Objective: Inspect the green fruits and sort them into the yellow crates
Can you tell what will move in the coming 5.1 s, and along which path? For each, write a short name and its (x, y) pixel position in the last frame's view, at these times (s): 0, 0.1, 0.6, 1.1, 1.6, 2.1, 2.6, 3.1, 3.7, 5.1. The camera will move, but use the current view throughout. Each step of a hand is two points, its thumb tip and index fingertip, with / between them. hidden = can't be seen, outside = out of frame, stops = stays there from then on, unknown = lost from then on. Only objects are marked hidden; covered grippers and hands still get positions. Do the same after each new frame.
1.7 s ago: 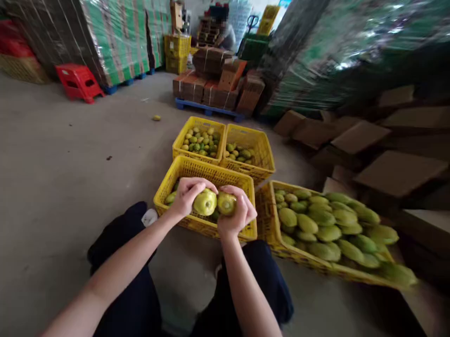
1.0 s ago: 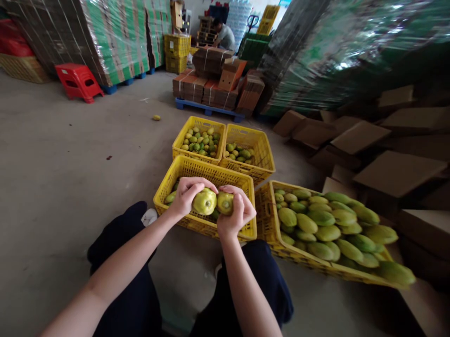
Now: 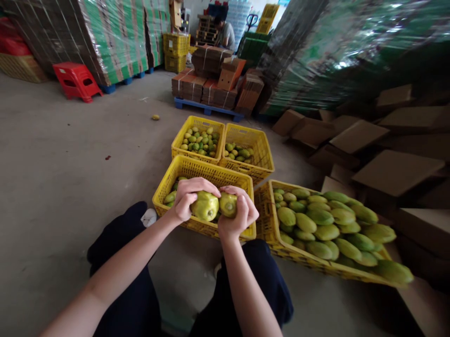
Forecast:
large yellow lemon: (205, 205) (205, 205) (194, 183) (201, 183) (203, 181) (204, 181) (204, 176) (203, 175) (200, 176) (196, 178)
yellow-green lemon with a blemish: (229, 204) (228, 204) (216, 190) (220, 196) (223, 191) (225, 191) (230, 188) (231, 188) (235, 193) (219, 190)
left hand: (200, 194)/(220, 201) (202, 193)/(219, 201) (185, 165)/(197, 171) (195, 163)/(201, 171) (201, 168)/(206, 177) (195, 165)/(204, 181) (197, 161)/(206, 177) (192, 159)/(205, 173) (191, 157)/(204, 171) (194, 160)/(201, 160)
right hand: (241, 197)/(225, 195) (240, 197)/(225, 195) (220, 183)/(218, 182) (221, 181)/(215, 186) (225, 189)/(221, 184) (229, 187)/(223, 188) (239, 184)/(220, 191) (242, 183)/(220, 189) (249, 188)/(225, 182) (215, 189)/(221, 176)

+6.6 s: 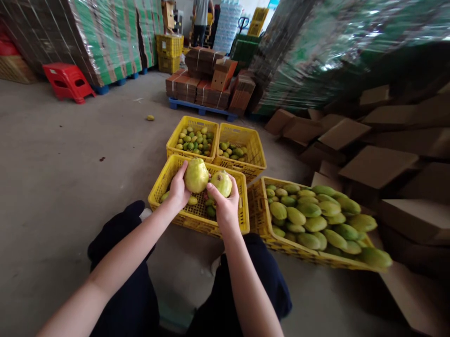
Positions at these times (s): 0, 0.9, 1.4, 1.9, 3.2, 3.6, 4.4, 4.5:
large yellow lemon: (196, 176) (197, 181) (197, 180) (199, 184) (191, 177) (190, 175) (200, 185) (200, 186)
yellow-green lemon with a blemish: (221, 184) (223, 189) (222, 189) (228, 192) (222, 189) (224, 186) (207, 200) (204, 197)
left hand: (188, 160)/(197, 162) (198, 160)/(205, 167) (196, 158)/(205, 161) (200, 165)/(205, 168) (187, 163)/(201, 162) (184, 157)/(197, 160) (198, 170)/(203, 173) (198, 169)/(203, 173)
right hand: (207, 184)/(219, 176) (224, 186)/(221, 176) (226, 182)/(221, 177) (235, 188)/(223, 180) (218, 184)/(219, 181) (224, 180)/(223, 178) (210, 183)/(207, 170) (192, 191)/(208, 170)

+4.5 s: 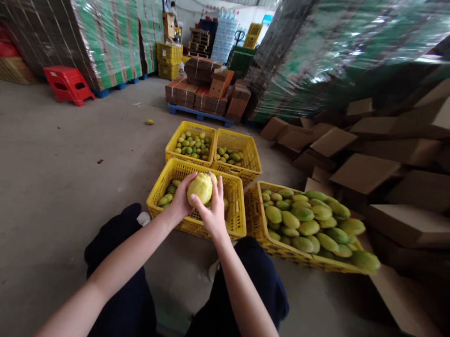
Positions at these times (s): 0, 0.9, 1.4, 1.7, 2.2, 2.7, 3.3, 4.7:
large yellow lemon: (200, 189) (226, 188) (218, 188) (220, 188) (226, 189) (220, 189) stops
yellow-green lemon with a blemish: (203, 200) (183, 180) (182, 180) (181, 175) (185, 175) (189, 173) (189, 176) (196, 183)
left hand: (197, 173)/(203, 177) (178, 163)/(187, 163) (180, 166)/(182, 167) (175, 166)/(184, 166) (186, 165)/(186, 162) (185, 164)/(191, 164) (190, 167)/(190, 166) (201, 174)/(199, 175)
right hand: (192, 194)/(207, 174) (239, 186)/(224, 180) (229, 184)/(219, 181) (232, 184)/(222, 179) (242, 182)/(226, 180) (235, 182)/(220, 180) (229, 182)/(219, 181) (227, 184)/(221, 182)

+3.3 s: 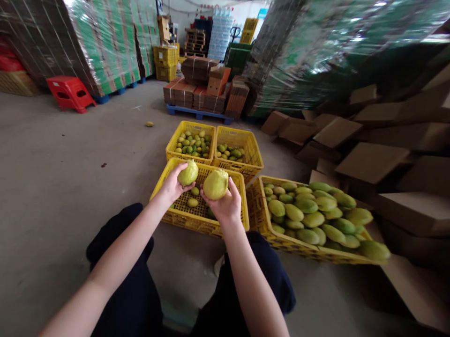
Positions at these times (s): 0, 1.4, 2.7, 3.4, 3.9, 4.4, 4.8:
yellow-green lemon with a blemish: (188, 173) (195, 179) (195, 179) (195, 174) (187, 171) stops
left hand: (188, 164)/(188, 163) (198, 170)/(197, 171) (200, 170)/(197, 170) (207, 182)/(193, 169) (181, 161)/(192, 165) (188, 161)/(187, 164) (177, 161)/(192, 166)

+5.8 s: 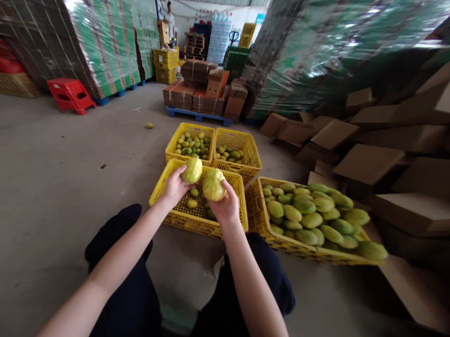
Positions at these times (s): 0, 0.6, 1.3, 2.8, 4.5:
large yellow lemon: (214, 184) (213, 185) (222, 182) (237, 189) (225, 177)
left hand: (187, 166)/(192, 166) (198, 176)/(196, 172) (200, 188)/(200, 167) unknown
right hand: (220, 179)/(215, 175) (213, 185)/(217, 181) (212, 190)/(228, 174) (247, 177)/(239, 179) (236, 166)/(227, 171)

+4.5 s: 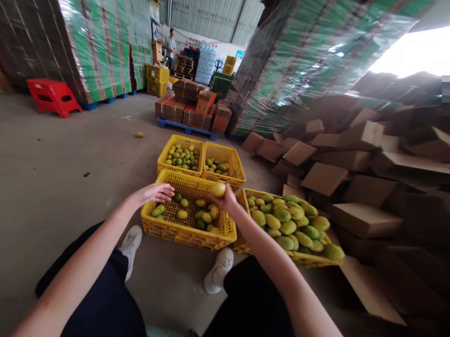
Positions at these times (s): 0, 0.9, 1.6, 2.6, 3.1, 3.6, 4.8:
pale green oblong lemon: hidden hidden hidden (178, 185) (173, 186) (174, 179) (200, 186)
round green lemon: hidden hidden hidden (190, 212) (195, 219) hidden (223, 189)
left hand: (173, 186)/(173, 192) (174, 215)/(170, 212) (164, 209)/(160, 207) (181, 191)/(176, 183) (173, 193)/(170, 185) (180, 183)/(175, 178) (204, 194)/(200, 177)
right hand: (228, 179)/(220, 183) (209, 225)/(209, 221) (196, 221)/(197, 216) (190, 201)/(192, 203) (189, 217)/(192, 217) unknown

